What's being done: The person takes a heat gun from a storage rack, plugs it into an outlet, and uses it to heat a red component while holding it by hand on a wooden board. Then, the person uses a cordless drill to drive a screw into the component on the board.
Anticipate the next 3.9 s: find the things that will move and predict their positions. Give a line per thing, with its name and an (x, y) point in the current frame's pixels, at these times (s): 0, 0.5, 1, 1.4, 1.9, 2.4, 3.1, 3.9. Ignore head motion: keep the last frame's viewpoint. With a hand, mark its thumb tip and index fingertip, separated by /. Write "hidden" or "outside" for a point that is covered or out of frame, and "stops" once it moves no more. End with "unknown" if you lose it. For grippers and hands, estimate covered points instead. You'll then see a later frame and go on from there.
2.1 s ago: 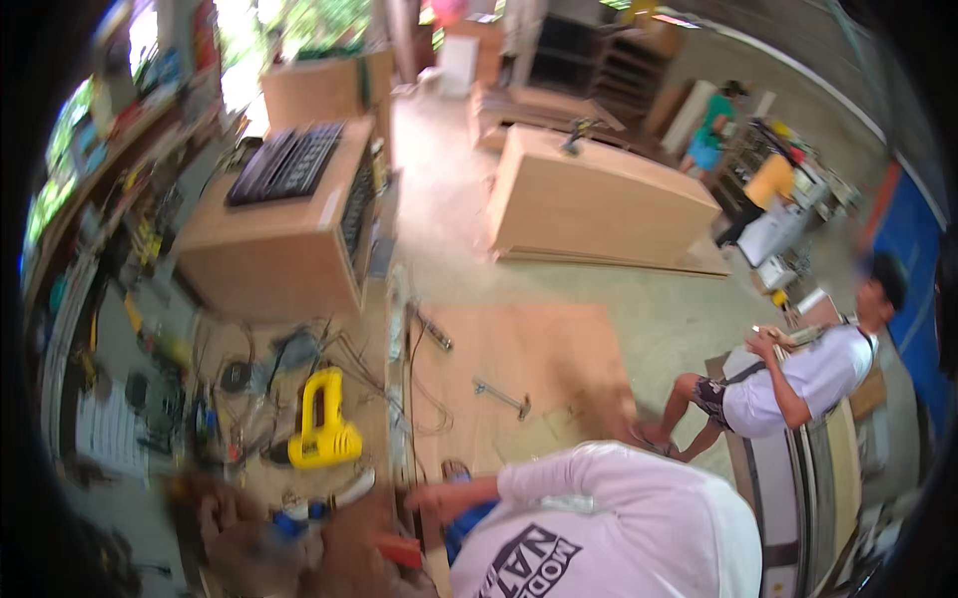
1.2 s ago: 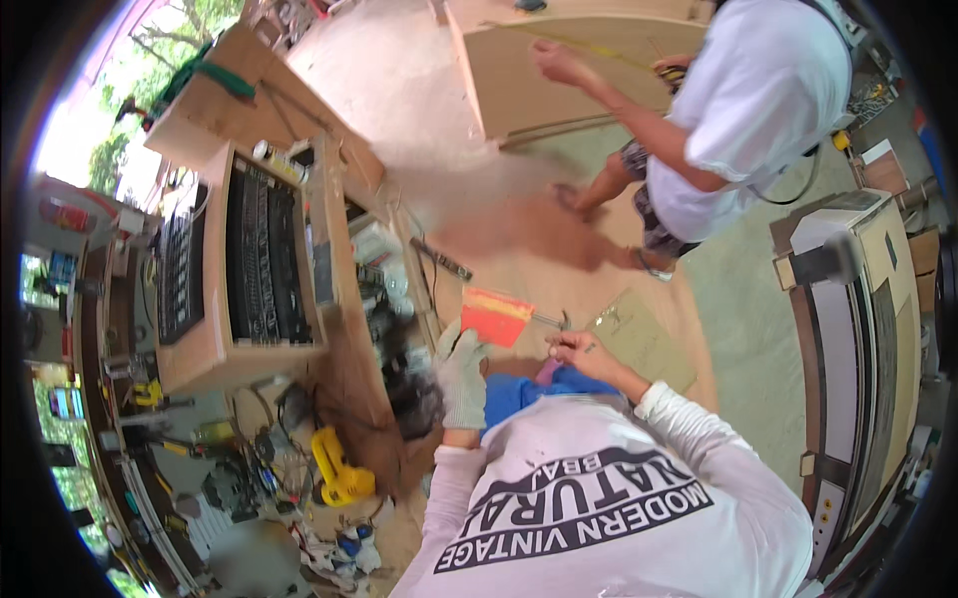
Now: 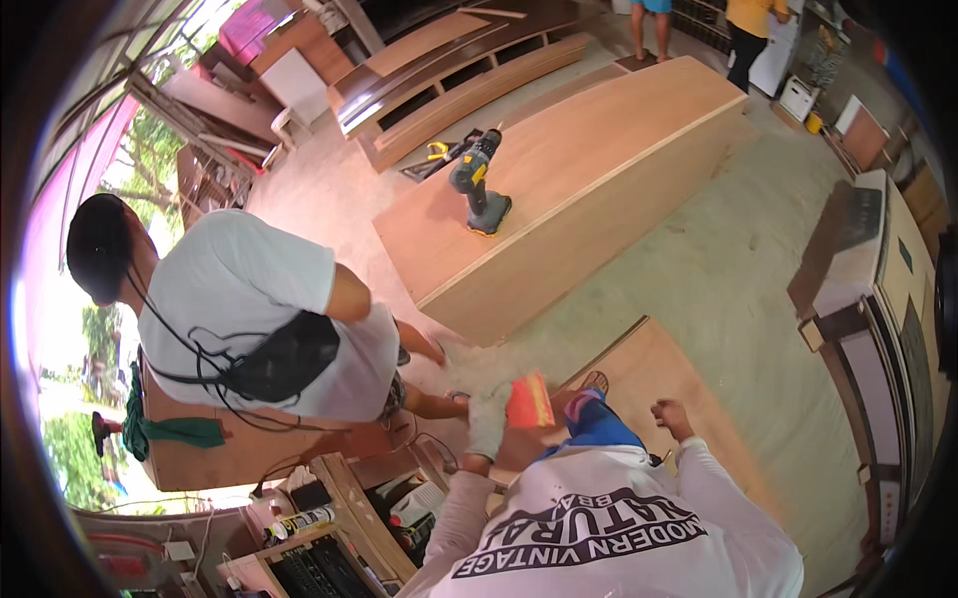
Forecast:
red plastic spreader: (528, 404) (452, 289) (475, 286) stops
gray and yellow cordless drill: (479, 179) (479, 179) (518, 212) (490, 353) (500, 337) (503, 340) (504, 338) (508, 345)
left hand: (509, 392)/(511, 388) (437, 271)/(440, 264) (476, 266)/(484, 262) (475, 268)/(484, 260) (465, 274)/(477, 260) (463, 275)/(476, 264) (474, 273)/(479, 258) (468, 277)/(479, 266)
right hand: (654, 410)/(654, 405) (482, 226)/(503, 185) (505, 214)/(531, 203) (484, 376)/(503, 349) (497, 355)/(498, 338) (504, 354)/(501, 341) (505, 357)/(504, 341) (508, 362)/(507, 347)

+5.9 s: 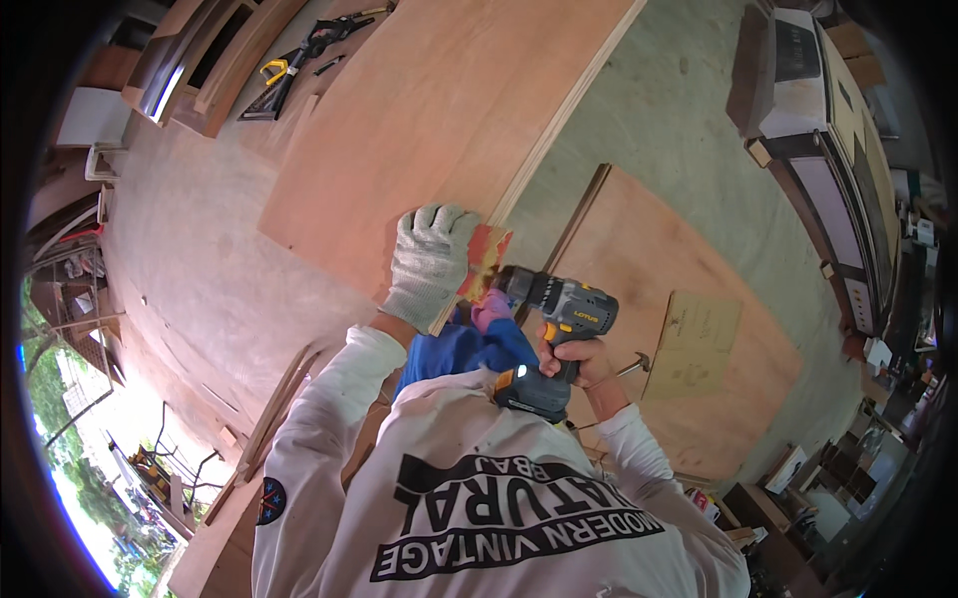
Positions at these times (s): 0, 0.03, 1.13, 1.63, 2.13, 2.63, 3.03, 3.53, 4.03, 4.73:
red plastic spreader: (482, 262) (481, 262) (483, 249) (482, 256) (483, 255) (482, 259) (486, 232) (486, 227) (491, 256) (493, 249)
gray and yellow cordless drill: (561, 329) (565, 329) (577, 338) (576, 322) (573, 315) (574, 299) (572, 305) (587, 325) (578, 314) (574, 323)
left hand: (462, 242)/(474, 221) (461, 242)/(473, 221) (459, 236)/(464, 208) (457, 239)/(465, 212) (463, 237)/(468, 213) (458, 244)/(463, 217) (460, 229)/(462, 196) (461, 216)/(467, 189) (476, 238)/(490, 213) (478, 224)/(487, 206)
right hand: (569, 349)/(548, 326) (564, 354)/(544, 331) (581, 367)/(561, 342) (581, 345)/(560, 323) (578, 336)/(555, 315) (578, 319)/(556, 298) (579, 326)/(554, 305) (594, 351)/(570, 328) (586, 333)/(561, 314) (584, 343)/(561, 321)

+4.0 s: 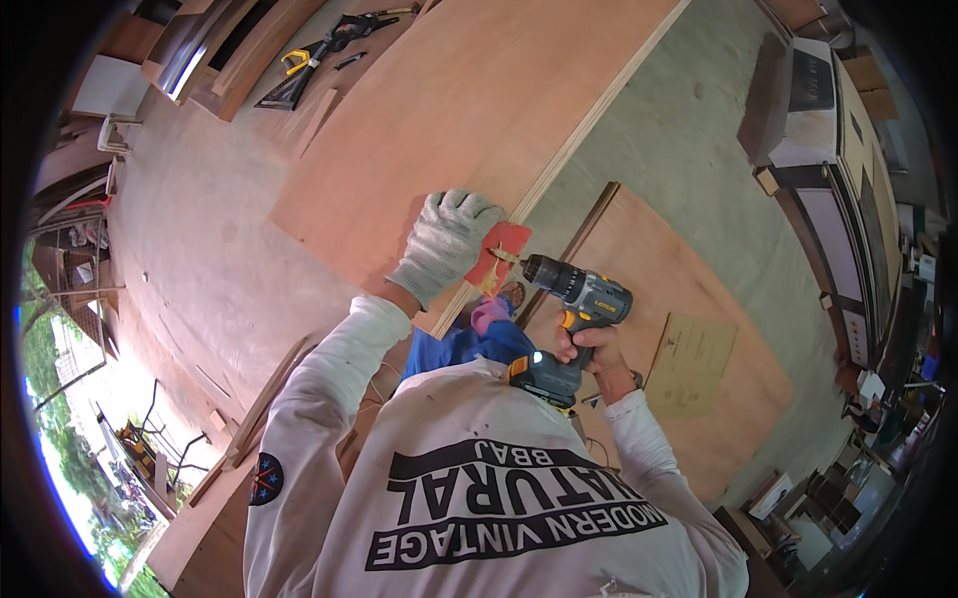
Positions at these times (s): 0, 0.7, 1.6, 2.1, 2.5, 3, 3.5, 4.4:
gray and yellow cordless drill: (576, 320) (572, 328) (558, 348) (552, 367) (549, 348) (557, 335) (553, 331) (545, 339)
right hand: (583, 338)/(560, 318) (580, 347)/(560, 326) (562, 371)/(542, 345) (553, 393)/(533, 366) (557, 369)/(537, 346) (563, 354)/(545, 331) (561, 356)/(540, 334) (555, 360)/(533, 339)

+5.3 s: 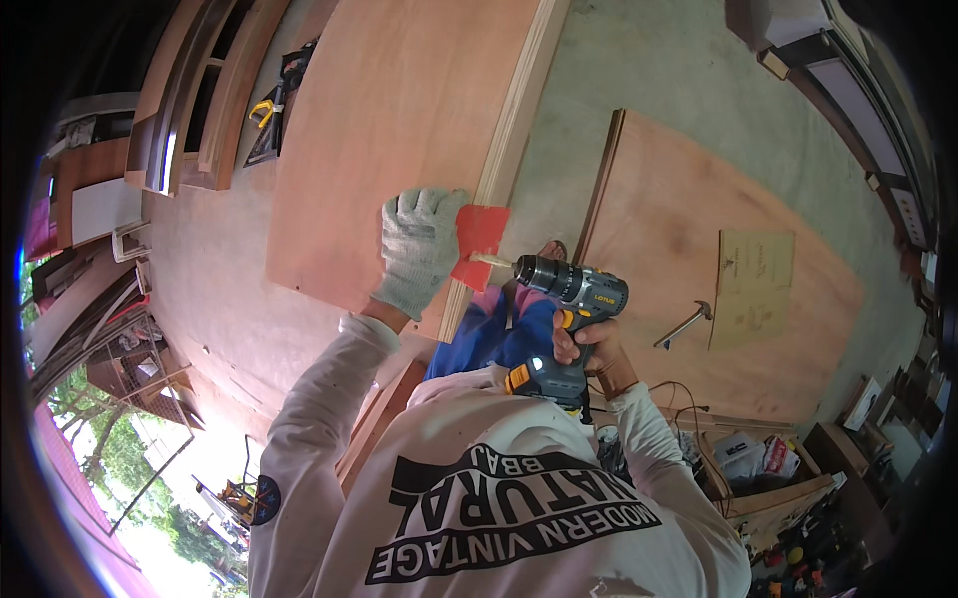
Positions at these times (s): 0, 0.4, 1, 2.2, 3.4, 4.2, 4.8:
right hand: (585, 340)/(557, 322) (582, 346)/(553, 330) (579, 347)/(551, 330) (590, 343)/(562, 325) (587, 351)/(560, 333) (603, 325)/(575, 307) (591, 333)/(563, 318)

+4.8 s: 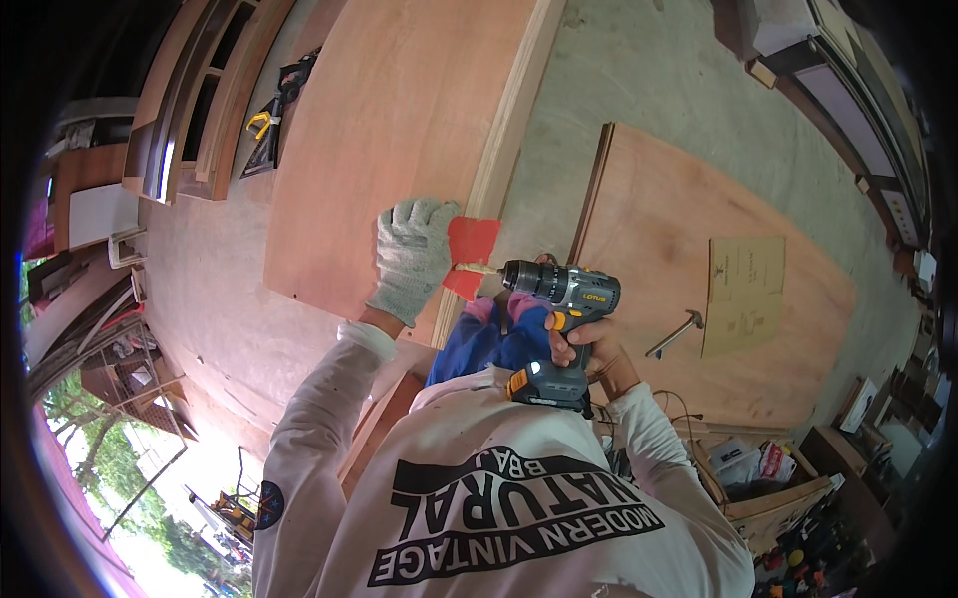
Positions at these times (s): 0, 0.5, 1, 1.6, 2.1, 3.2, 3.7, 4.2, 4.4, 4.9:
gray and yellow cordless drill: (566, 314) (572, 309) (580, 311) (572, 311) (569, 308) (559, 325) (556, 337) (556, 345) stops
right hand: (579, 337)/(551, 323) (582, 328)/(558, 311) (594, 329)/(567, 310) (585, 325)/(560, 308) (585, 324)/(560, 306) (573, 347)/(546, 332) (568, 360)/(544, 341) (568, 366)/(543, 345) (569, 363)/(545, 343) (564, 368)/(539, 349)

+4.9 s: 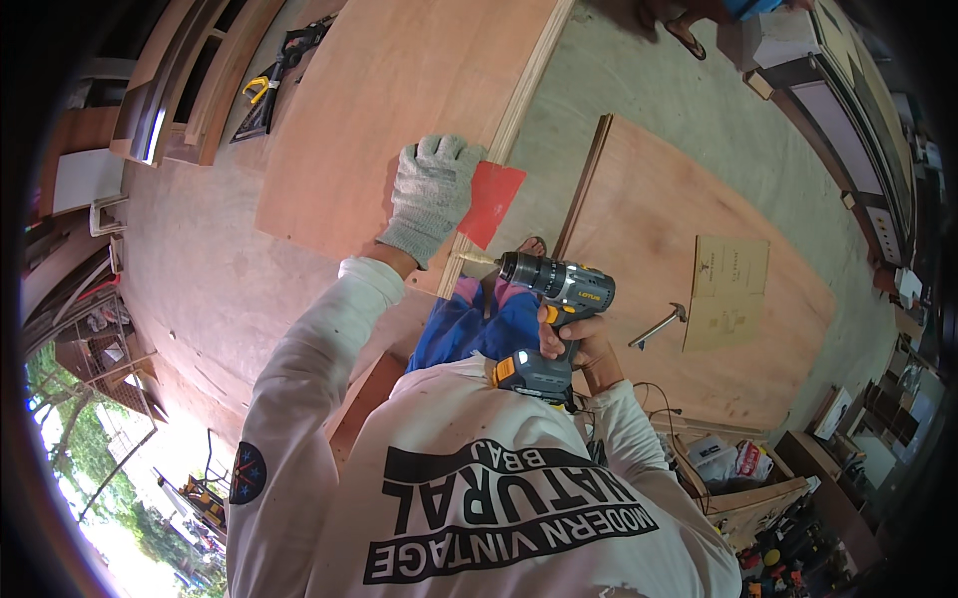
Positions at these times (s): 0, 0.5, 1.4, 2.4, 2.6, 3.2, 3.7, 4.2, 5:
red plastic spreader: (489, 202) (487, 205) (487, 202) (479, 195) (481, 192) (455, 217) (479, 249) stops
gray and yellow cordless drill: (558, 309) (561, 302) (564, 301) (606, 307) (611, 307) (583, 312) (582, 303) (593, 302) (572, 301)
left hand: (466, 172)/(478, 152) (463, 177)/(475, 157) (463, 175)/(477, 155) (462, 215)/(470, 168) (469, 231)/(474, 165) (457, 196)/(482, 168) (459, 233)/(474, 197) (450, 231)/(466, 188) (454, 224)/(474, 185)
right hand: (570, 334)/(543, 314) (575, 327)/(550, 307) (575, 324)/(551, 304) (615, 333)/(598, 298) (620, 332)/(605, 297) (595, 341)/(571, 302) (593, 327)/(569, 290) (601, 318)/(584, 292) (583, 321)/(561, 298)

